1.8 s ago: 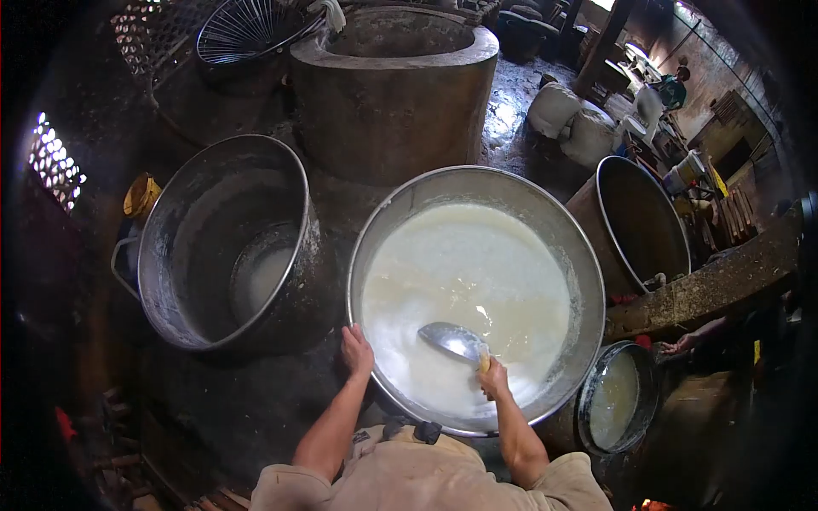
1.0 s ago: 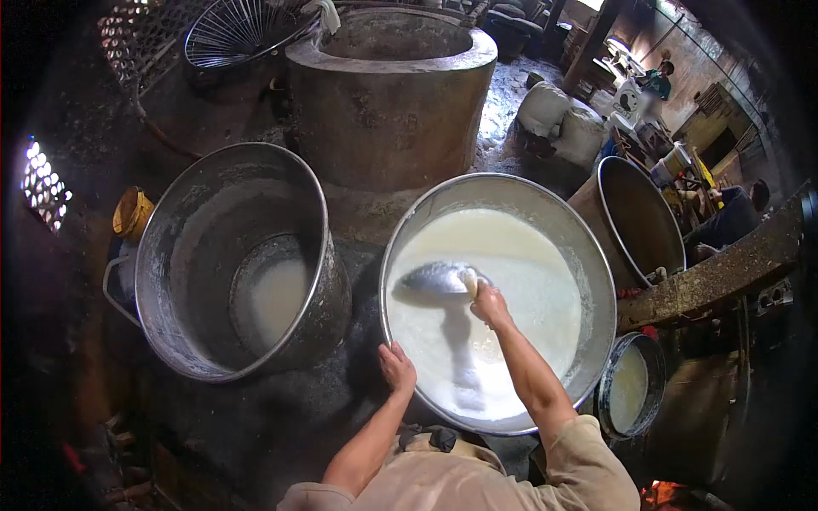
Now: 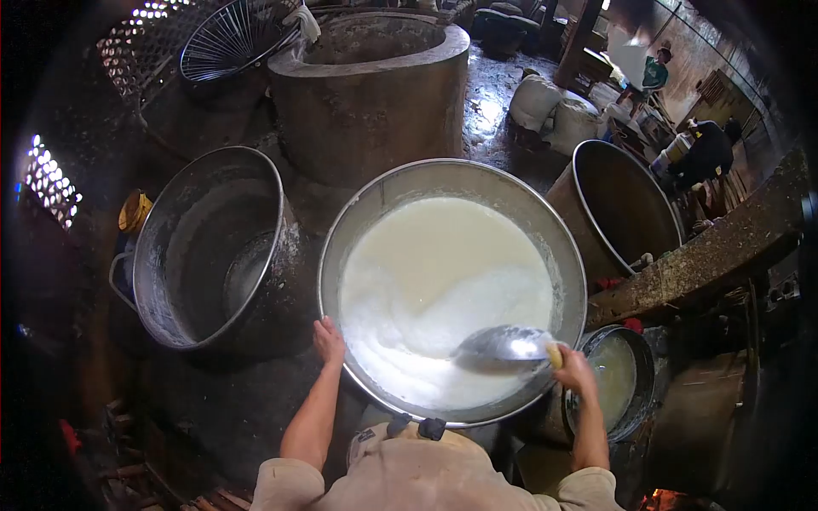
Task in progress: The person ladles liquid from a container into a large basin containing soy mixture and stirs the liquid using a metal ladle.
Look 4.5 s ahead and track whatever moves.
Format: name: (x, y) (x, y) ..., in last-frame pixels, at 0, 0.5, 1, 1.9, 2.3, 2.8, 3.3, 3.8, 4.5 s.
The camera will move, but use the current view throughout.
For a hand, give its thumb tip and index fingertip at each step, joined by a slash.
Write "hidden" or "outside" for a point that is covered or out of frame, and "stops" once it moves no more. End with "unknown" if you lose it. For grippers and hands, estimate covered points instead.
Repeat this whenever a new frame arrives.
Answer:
metal ladle with wooden handle: (509, 346) (483, 313) (409, 339) (399, 299) (460, 351) (525, 311) (467, 322) (399, 340) (388, 274)
right hand: (558, 366)/(556, 346) (509, 342)/(512, 330) (432, 375)/(441, 359) (422, 320)/(431, 310) (482, 370)/(484, 361) (566, 345)/(570, 323) (497, 348)/(499, 339) (422, 379)/(431, 363) (412, 293)/(417, 284)

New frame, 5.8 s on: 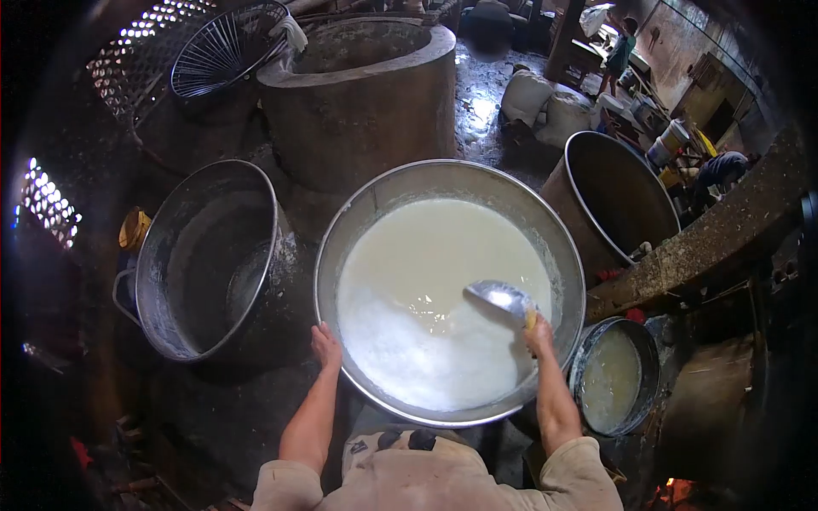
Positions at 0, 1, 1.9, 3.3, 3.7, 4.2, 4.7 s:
metal ladle with wooden handle: (502, 301) (365, 304) (443, 351) (409, 334) (363, 303) (386, 290) (455, 354)
right hand: (532, 327)/(535, 314) (405, 345)/(409, 320) (465, 368)/(468, 360) (432, 367)/(437, 355) (402, 344)/(408, 318) (406, 310)/(412, 296) (475, 372)/(481, 363)

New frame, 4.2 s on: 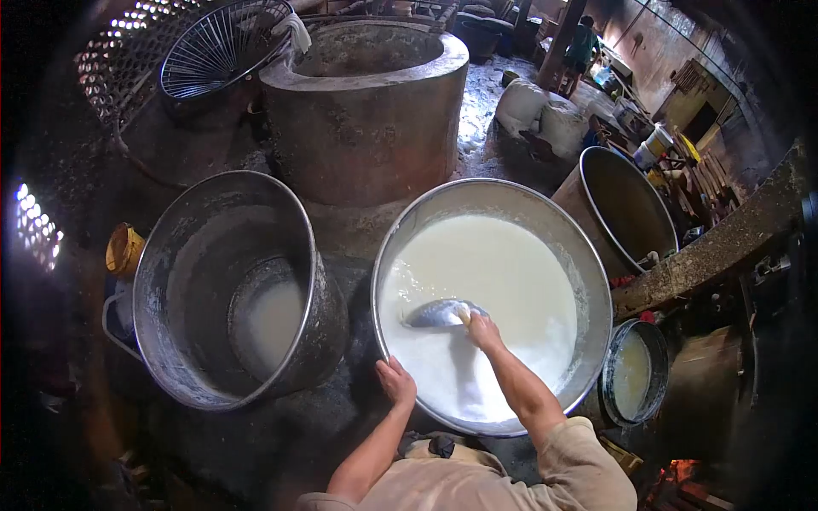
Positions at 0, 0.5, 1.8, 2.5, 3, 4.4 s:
metal ladle with wooden handle: (445, 314) (512, 369) (475, 355) (450, 286) (495, 353) (551, 359)
left hand: (393, 358)/(389, 365) (393, 358)/(389, 365) (393, 358)/(389, 364) (391, 359)/(388, 364) (393, 362)/(388, 362) (561, 388)/(551, 376)
right hand: (468, 333)/(472, 318) (533, 383)/(536, 374) (503, 382)/(504, 368) (468, 309)/(473, 294) (510, 367)/(504, 356) (584, 356)/(586, 345)

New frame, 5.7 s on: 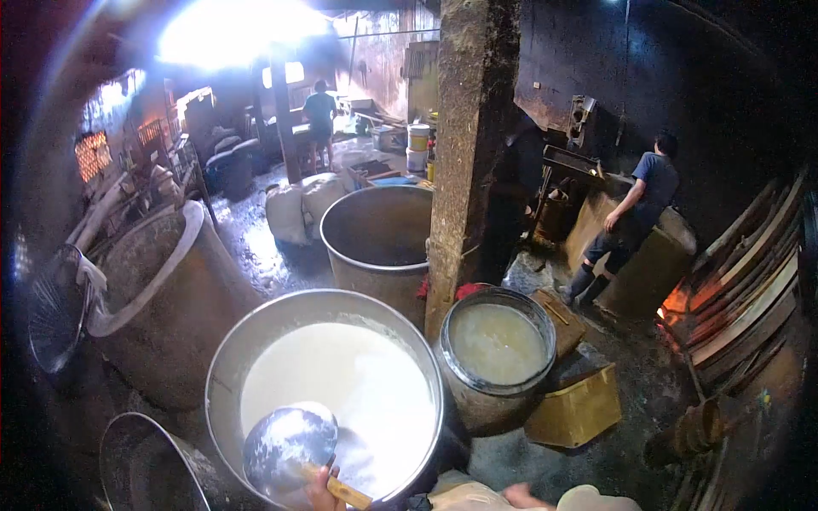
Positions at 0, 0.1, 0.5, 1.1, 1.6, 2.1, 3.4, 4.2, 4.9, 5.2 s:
metal ladle with wooden handle: (295, 452) (299, 451) (312, 454) (310, 455) (306, 448) (302, 428) (485, 346) (485, 335) (462, 347) (372, 389)
left hand: (324, 471)/(313, 462) (326, 471)/(325, 464) (340, 478)/(339, 468) (339, 477)/(339, 471) (339, 476)/(345, 476) (377, 453)/(383, 450) (398, 449)/(390, 449) (394, 452)/(387, 452) (325, 498)/(312, 502) (297, 506)/outside
right hand: (507, 482)/(505, 486) (514, 501)/(512, 506) (501, 499)/(498, 504) outside outside (444, 482)/(451, 445) (504, 368)/(506, 371) (507, 368)/(509, 367) (513, 370)/(513, 367) (423, 424)/(424, 420)

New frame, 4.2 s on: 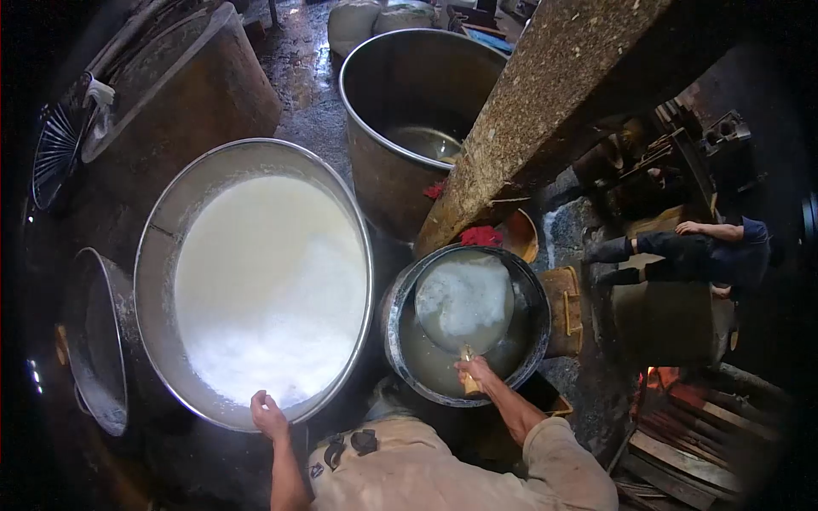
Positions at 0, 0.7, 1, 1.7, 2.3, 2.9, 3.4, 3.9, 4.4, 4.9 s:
metal ladle with wooden handle: (464, 307) (403, 336) (272, 321) (251, 312) (488, 283) (456, 308) (461, 306) (474, 326) (297, 316) (233, 315)
left hand: (267, 398)/(262, 394) (191, 409)/(183, 406) (178, 395)/(186, 399) (186, 397)/(189, 400) (200, 406)/(203, 409) (235, 420)/(236, 428) (239, 420)/(239, 422) (219, 421)/(225, 423) (183, 396)/(193, 402) (182, 398)/(189, 403)
right hand: (457, 365)/(460, 365) (436, 412)/(440, 408) (303, 395)/(306, 392) (276, 358)/(279, 358) (500, 344)/(514, 341) (449, 354)/(450, 355) (463, 364)/(465, 362) (490, 395)/(498, 391) (321, 391)/(325, 389) (252, 367)/(252, 365)

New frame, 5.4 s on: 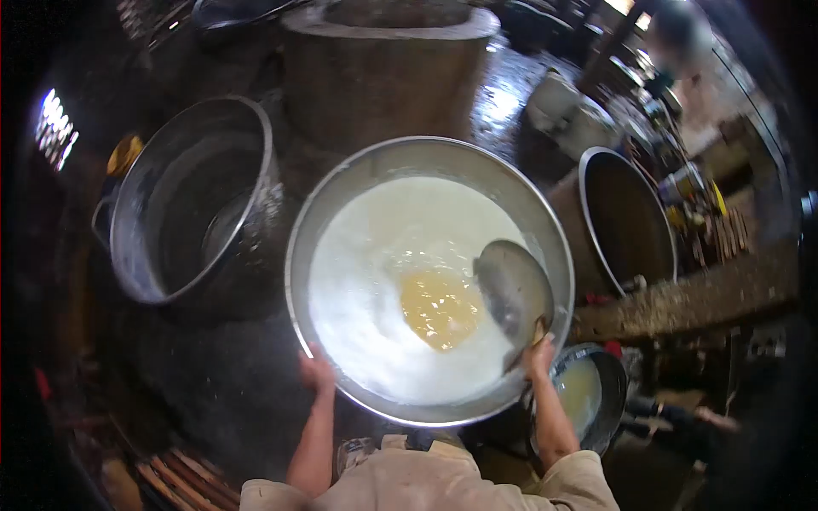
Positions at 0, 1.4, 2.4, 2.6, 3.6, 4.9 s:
metal ladle with wooden handle: (515, 296) (573, 389) (537, 355) (482, 325) (468, 300) (357, 253)
left hand: (311, 343)/(307, 353) (362, 396)/(353, 397) (303, 333)/(300, 337) (303, 333)/(295, 336) (303, 331)/(298, 339) (222, 393)/(228, 395)
right hand: (529, 345)/(540, 342) (551, 428)/(553, 428) (519, 421)/(523, 422) (462, 392)/(464, 393) (471, 351)/(472, 351) (373, 277)/(383, 269)

